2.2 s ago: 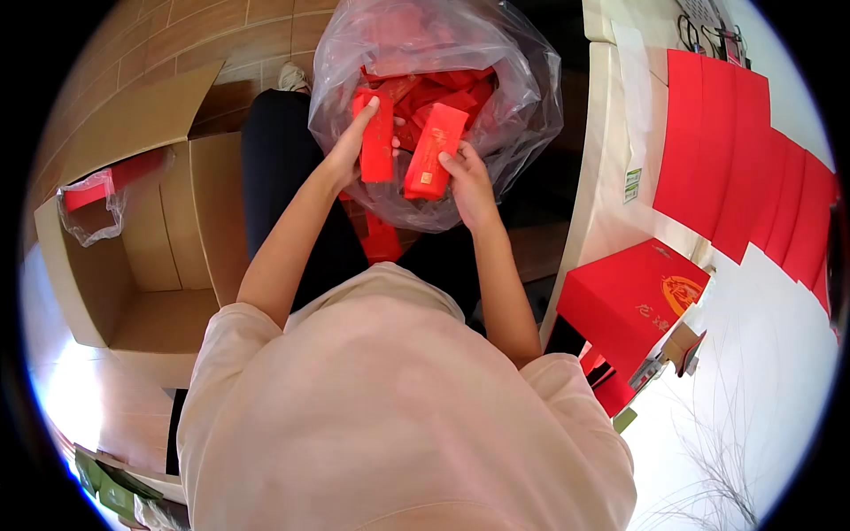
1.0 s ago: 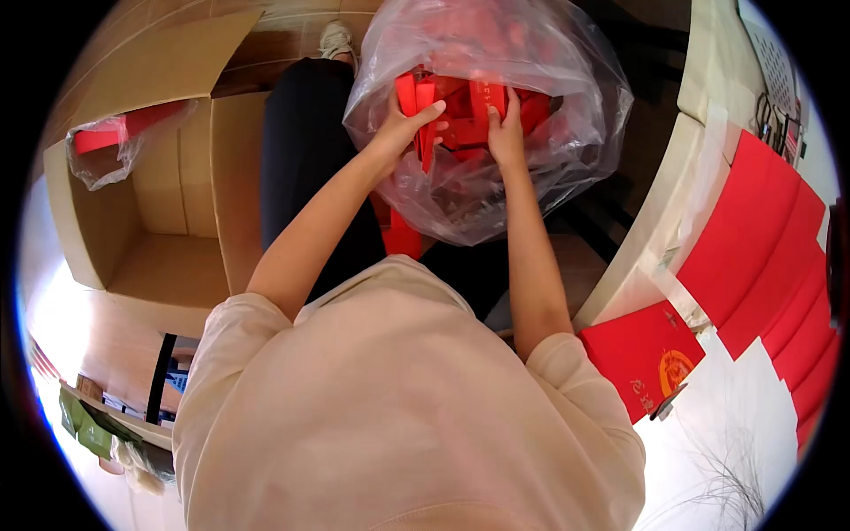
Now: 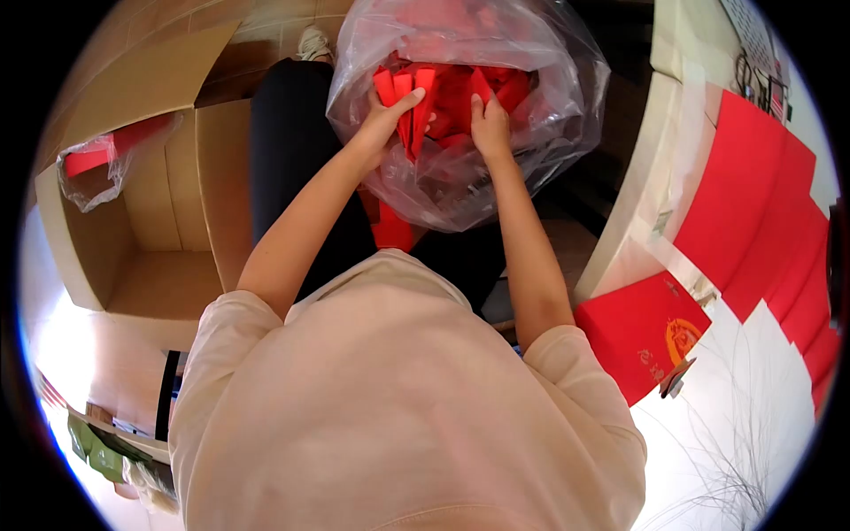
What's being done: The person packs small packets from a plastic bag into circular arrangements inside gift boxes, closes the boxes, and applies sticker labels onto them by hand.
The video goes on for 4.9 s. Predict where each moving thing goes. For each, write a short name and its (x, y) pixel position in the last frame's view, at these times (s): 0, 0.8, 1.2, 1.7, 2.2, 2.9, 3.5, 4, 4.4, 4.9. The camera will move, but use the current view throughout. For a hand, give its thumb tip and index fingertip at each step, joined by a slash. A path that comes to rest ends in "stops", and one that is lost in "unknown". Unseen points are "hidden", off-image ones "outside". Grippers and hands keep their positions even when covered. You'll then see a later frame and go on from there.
bunch of red tea packets: (406, 106) (440, 216) (505, 284) (570, 490) (596, 453) (599, 400) (591, 398) (587, 399) (584, 382) (606, 428)
left hand: (423, 93)/(396, 85) (435, 206)/(455, 190) (489, 330)/(503, 263) (529, 491)/(609, 457) (608, 454)/(623, 413) (590, 390)/(607, 387) (592, 387)/(609, 383) (593, 384)/(610, 378) unknown
right hand: (464, 102)/(478, 87) (449, 284)/(445, 295) (541, 370)/(558, 379) (537, 476)/(594, 496) (578, 448)/(610, 456) (579, 394)/(613, 397) (608, 400)/(605, 392) (602, 390)/(616, 394) (563, 387)/(596, 387) (583, 450)/(596, 449)

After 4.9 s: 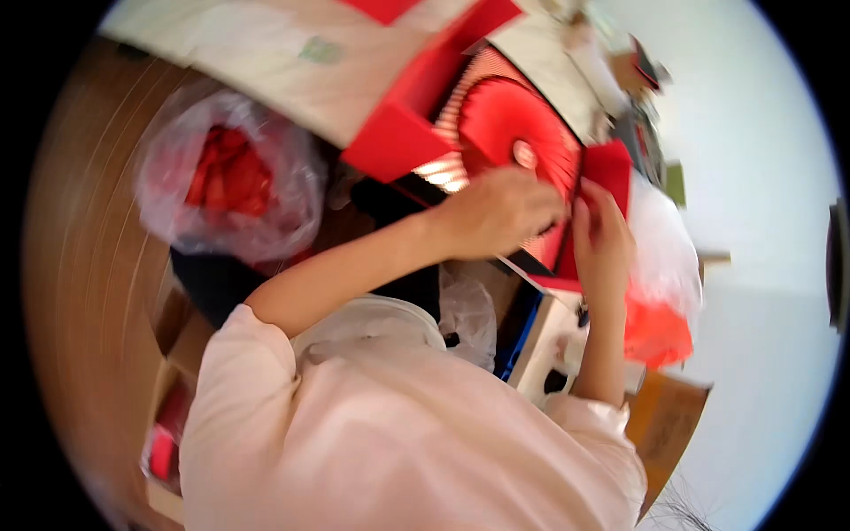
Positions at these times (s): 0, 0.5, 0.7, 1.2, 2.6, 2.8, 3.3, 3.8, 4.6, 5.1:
bunch of red tea packets: hidden hidden hidden hidden (217, 233) (209, 239) (202, 239) (204, 240) (228, 246) (256, 284)
left hand: (535, 227)/(562, 213) (228, 260)/(230, 247) (203, 238)/(197, 223) (200, 228)/(198, 219) (220, 231)/(228, 230) (208, 229)/(196, 245) (202, 221)/(197, 239) (199, 226)/(199, 238) (228, 250)/(225, 238) (253, 286)/(250, 268)
right hand: (579, 209)/(591, 189) (229, 192)/(226, 187) (219, 160)/(224, 157) (192, 152)/(197, 153) (245, 258)/(225, 233) (221, 216)/(220, 220) (255, 174)/(271, 159) (253, 207)/(245, 213) (256, 255)/(260, 239) (278, 294)/(246, 252)

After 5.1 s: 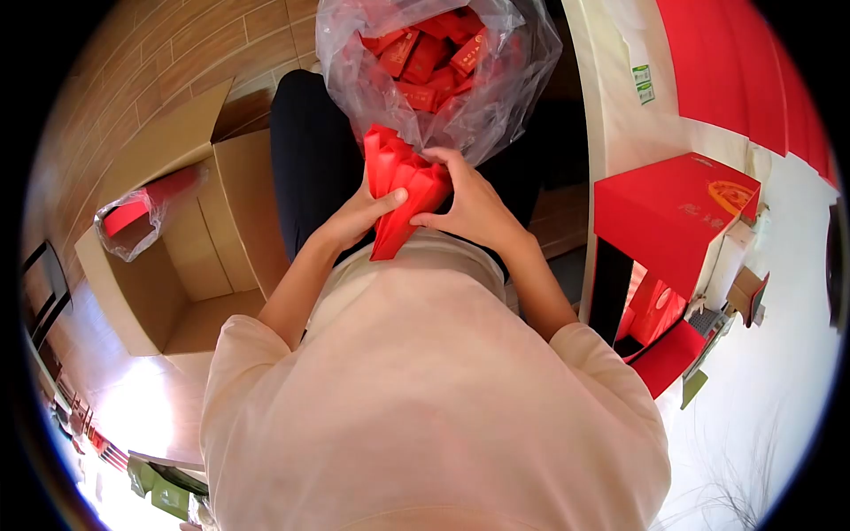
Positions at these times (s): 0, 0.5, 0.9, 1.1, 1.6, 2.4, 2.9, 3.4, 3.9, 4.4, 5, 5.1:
bunch of red tea packets: (401, 186) (433, 226) (433, 241) (430, 229) (514, 274) (652, 329) (655, 346) (640, 332) (638, 326) (652, 339) (645, 343) (644, 339)
left hand: (404, 189)/(397, 158) (426, 270)/(420, 183) (417, 275)/(431, 217) (422, 251)/(417, 215) (505, 282)/(520, 253) (651, 314)/(682, 297) (650, 307)/(679, 311) (650, 309)/(678, 312) (650, 307)/(676, 308) (666, 320)/(683, 309) unknown
right hand: (419, 219)/(428, 152) (447, 260)/(455, 164) (433, 271)/(443, 207) (432, 258)/(448, 203) (494, 300)/(529, 265) (637, 333)/(660, 345) (662, 363)/(682, 379) (629, 324)/(667, 344) (631, 319)/(673, 323) (636, 315)/(667, 337) (622, 340)/(646, 361) (619, 337)/(644, 357)

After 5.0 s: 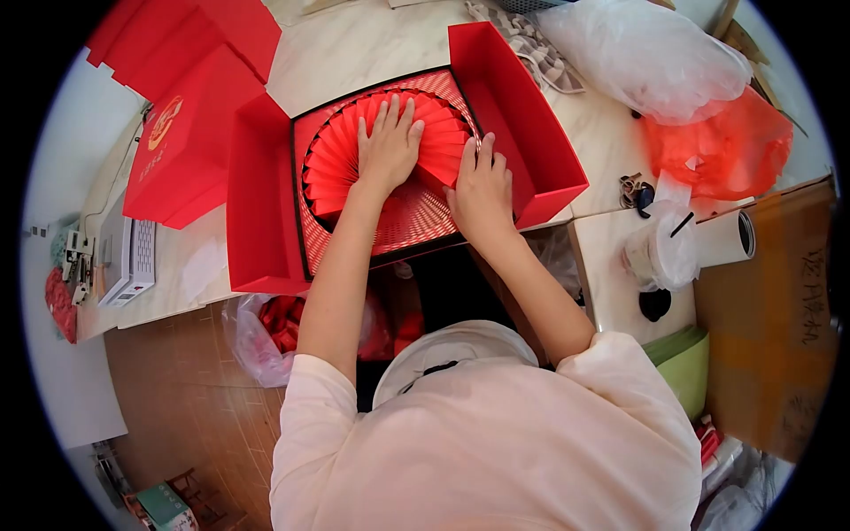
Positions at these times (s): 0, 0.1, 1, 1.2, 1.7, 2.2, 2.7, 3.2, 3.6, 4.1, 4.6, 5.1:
bunch of red tea packets: hidden hidden hidden hidden hidden (291, 344) (294, 357) (328, 379) (323, 369) (313, 373) stops
right hand: (448, 191)/(475, 139) (450, 191)/(472, 141) (315, 333)/(314, 329) (301, 329)/(307, 322) (288, 351)/(286, 336) (286, 341)/(280, 324) (282, 357)/(288, 349) (300, 340)/(301, 335) (307, 360)/(314, 359) (332, 329)/(324, 326) (306, 370)/(301, 377) (317, 323)/(320, 303)

